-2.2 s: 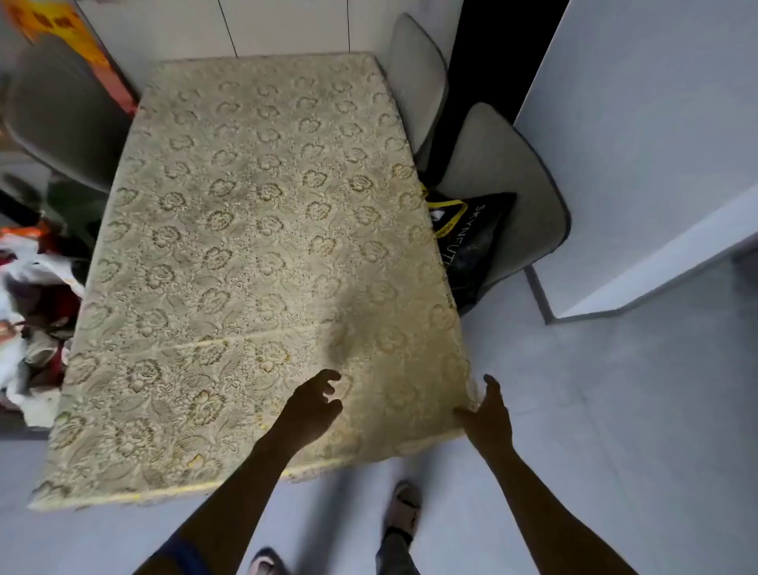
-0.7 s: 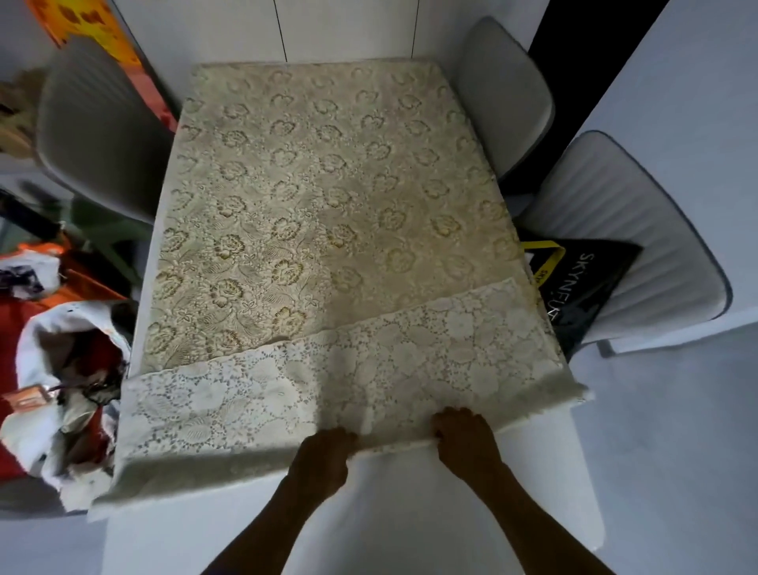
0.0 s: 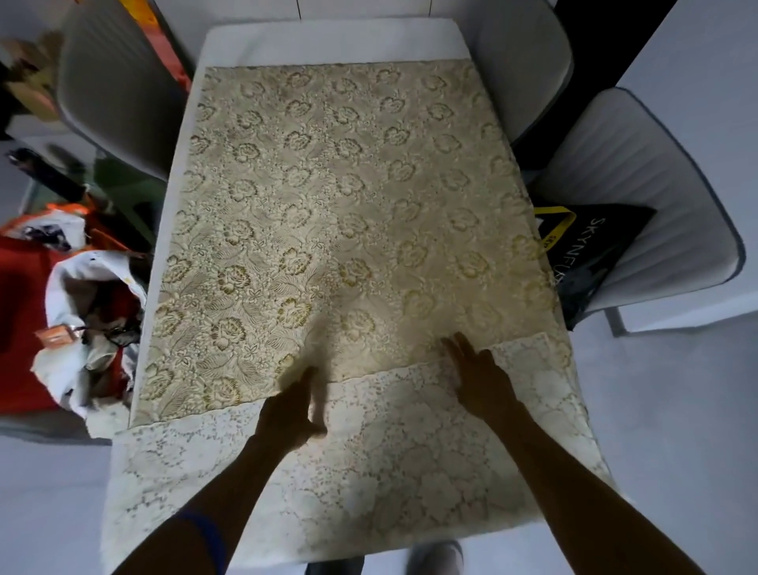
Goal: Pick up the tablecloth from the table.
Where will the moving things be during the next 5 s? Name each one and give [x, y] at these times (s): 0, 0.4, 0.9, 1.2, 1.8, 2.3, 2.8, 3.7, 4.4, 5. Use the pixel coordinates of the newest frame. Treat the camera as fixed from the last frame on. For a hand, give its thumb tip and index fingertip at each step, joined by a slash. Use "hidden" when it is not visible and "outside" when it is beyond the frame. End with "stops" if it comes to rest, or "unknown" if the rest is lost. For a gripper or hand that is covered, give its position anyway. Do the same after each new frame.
cream and gold lace tablecloth: [349, 308] [348, 296] [347, 231] [350, 229] [357, 328] [362, 348] [359, 333] [412, 316] [360, 299] [469, 452]
left hand: [327, 433]/[309, 367] [326, 423]/[328, 387] [352, 352]/[349, 313] [327, 410]/[340, 377] [331, 503]/[337, 498] [403, 481]/[397, 410] [395, 423]/[397, 398] [418, 273]/[409, 266] [447, 435]/[444, 410] [422, 548]/[435, 519]
right hand: [465, 386]/[447, 338] [465, 391]/[460, 371] [451, 323]/[454, 282] [470, 383]/[462, 344] [473, 492]/[463, 472] [558, 477]/[586, 474] [552, 421]/[560, 408] [555, 430]/[557, 434] [556, 447]/[566, 453] outside

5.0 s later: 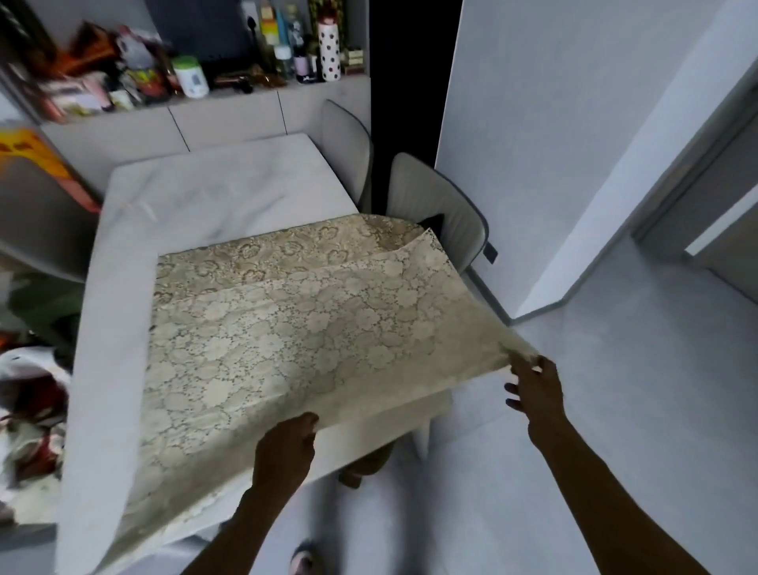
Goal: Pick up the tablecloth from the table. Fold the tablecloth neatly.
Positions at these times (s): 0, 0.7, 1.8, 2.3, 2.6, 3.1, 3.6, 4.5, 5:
cream and gold lace tablecloth: [308, 344] [265, 508] outside outside outside outside outside outside outside
left hand: [306, 434]/[315, 417] outside outside outside outside outside outside outside outside
right hand: [510, 355]/[519, 356] outside/[379, 568] outside outside outside outside outside outside outside

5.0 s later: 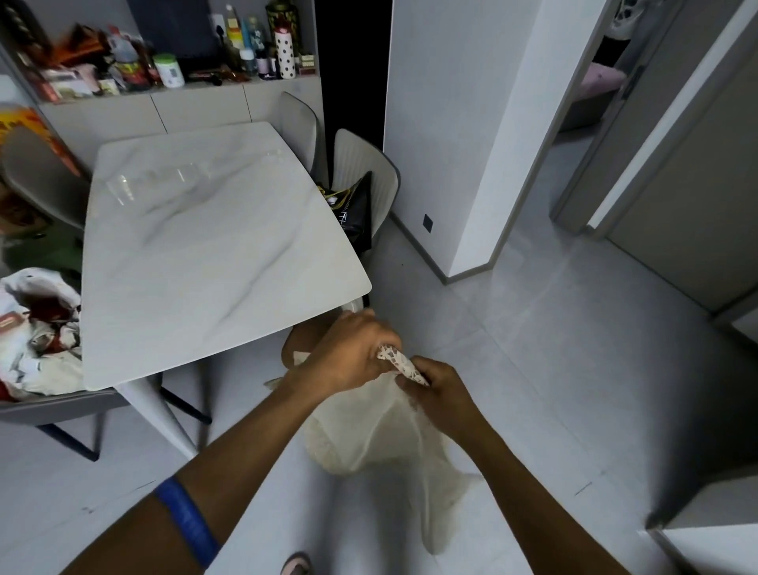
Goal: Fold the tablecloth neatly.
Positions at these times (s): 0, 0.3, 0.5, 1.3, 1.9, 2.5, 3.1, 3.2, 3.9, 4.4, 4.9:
cream and gold lace tablecloth: [385, 427] [391, 430] [399, 442] [408, 452] [425, 446] [422, 436] [416, 406] [413, 406] [449, 423] [474, 396] [482, 385]
left hand: [400, 368]/[402, 350] [392, 375]/[369, 345] [391, 386]/[384, 372] [389, 368]/[371, 396] [384, 364]/[379, 378] [425, 359]/[423, 362] [415, 386]/[411, 359] [411, 389]/[415, 363] [432, 381]/[438, 364] [445, 370]/[438, 370] [429, 389]/[422, 391]
right hand: [398, 381]/[403, 388] [415, 377]/[408, 377] [424, 386]/[412, 383] [434, 416]/[434, 422] [446, 416]/[449, 426] [444, 435]/[443, 391] [448, 354]/[437, 333] [448, 359]/[433, 335] [480, 358]/[467, 337] [501, 333]/[508, 327] [536, 323]/[547, 312]

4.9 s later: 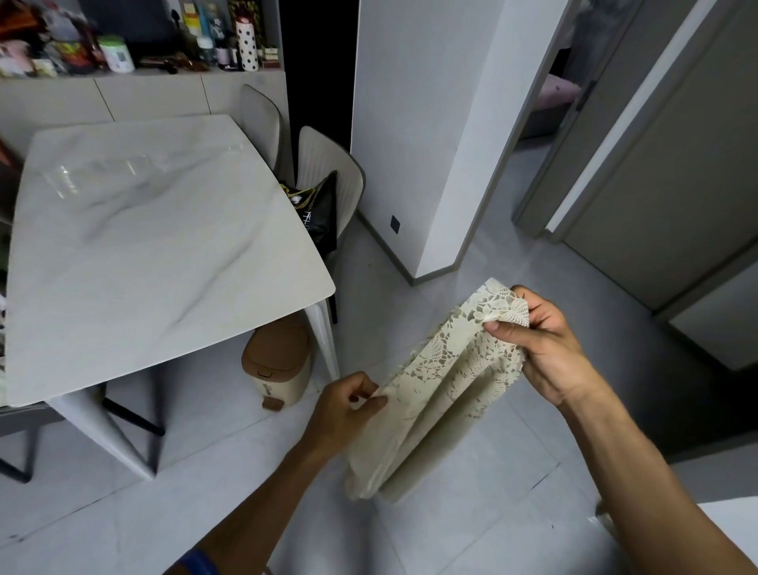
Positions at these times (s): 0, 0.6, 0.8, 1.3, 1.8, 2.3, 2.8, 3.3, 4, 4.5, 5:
cream and gold lace tablecloth: [436, 391] [440, 399] [443, 398] [441, 396] [453, 398] [417, 415] [394, 370] [398, 395] [403, 414] [415, 365] [436, 368]
left hand: [385, 396]/[378, 398] [377, 418]/[367, 423] [360, 391]/[358, 394] [420, 380]/[423, 366] [442, 353]/[440, 341] [432, 316]/[449, 313] [411, 280]/[403, 288] [411, 343]/[414, 330] [450, 319]/[452, 315] [386, 382]/[376, 337] [429, 379]/[431, 335]
right hand: [485, 329]/[496, 318] [500, 304]/[510, 292] [519, 301]/[530, 290] [492, 320]/[500, 308] [502, 342]/[508, 330] [471, 398]/[467, 339] [446, 311]/[452, 323] [433, 306]/[436, 314] [433, 342]/[431, 310] [485, 307]/[470, 276] [477, 305]/[465, 285]

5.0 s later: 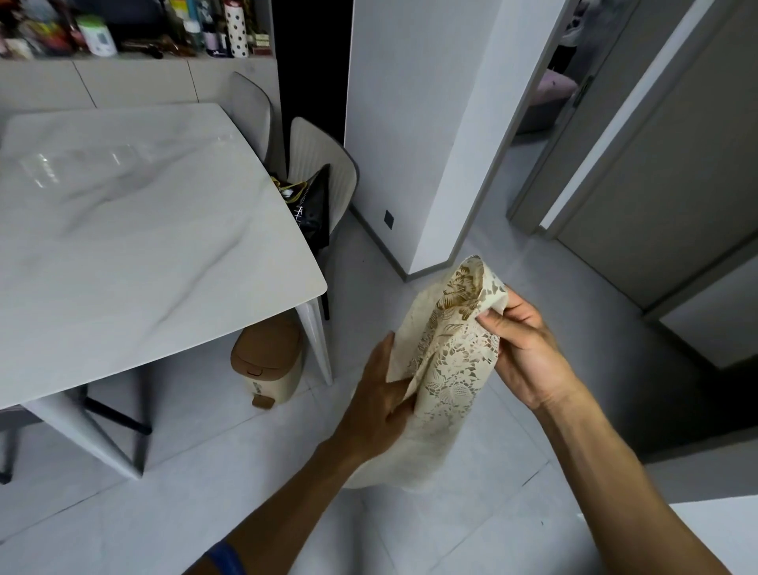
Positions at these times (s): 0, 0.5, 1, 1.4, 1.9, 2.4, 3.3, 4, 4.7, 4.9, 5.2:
cream and gold lace tablecloth: [432, 379] [436, 403] [398, 413] [373, 417] [401, 428] [377, 445] [342, 417] [385, 439] [379, 433] [384, 443] [379, 438]
left hand: [424, 388]/[427, 343] [397, 380]/[407, 368] [414, 378]/[417, 379] [361, 382]/[369, 380] [320, 402]/[327, 391] [377, 385]/[393, 384] [286, 324]/[274, 328] [312, 373]/[299, 376] [323, 346]/[339, 331] [331, 342]/[348, 335] [330, 345]/[331, 337]
right hand: [476, 315]/[464, 293] [509, 336]/[501, 307] [451, 390]/[456, 334] [394, 369]/[399, 365] [423, 359]/[437, 358] [399, 397]/[402, 380] [370, 357]/[378, 378] [384, 357]/[384, 378] [382, 371]/[396, 397] [387, 375]/[398, 398] [400, 370]/[401, 385]

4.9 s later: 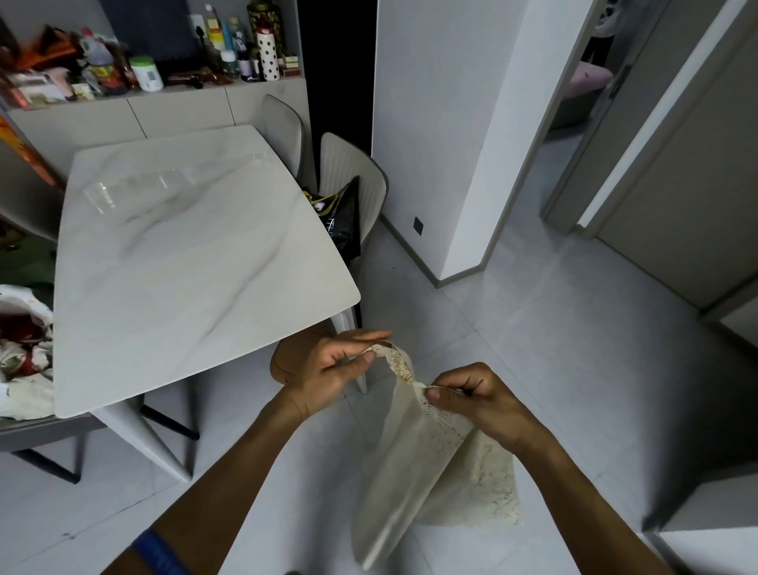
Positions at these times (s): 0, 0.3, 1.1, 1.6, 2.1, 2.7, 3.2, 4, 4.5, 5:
cream and gold lace tablecloth: [426, 456] [421, 451] [356, 375] [277, 336] [304, 352] [326, 377] [352, 400] [386, 451] [341, 456] [304, 427]
left hand: [370, 355]/[386, 347] [369, 357]/[369, 350] [337, 276]/[344, 265] [234, 133]/[223, 115] [152, 178]/[143, 168] [185, 312]/[179, 308] [228, 391]/[254, 394] [368, 426]/[361, 428] [344, 407]/[330, 410] [251, 370]/[243, 365]
right hand: [427, 388]/[439, 411] [439, 382]/[440, 398] [391, 367]/[402, 360] [333, 409]/[347, 400] [440, 374]/[440, 376] [475, 354]/[468, 362] [472, 372]/[466, 385] [425, 407]/[416, 418] [412, 417]/[395, 404] [409, 389]/[402, 390]

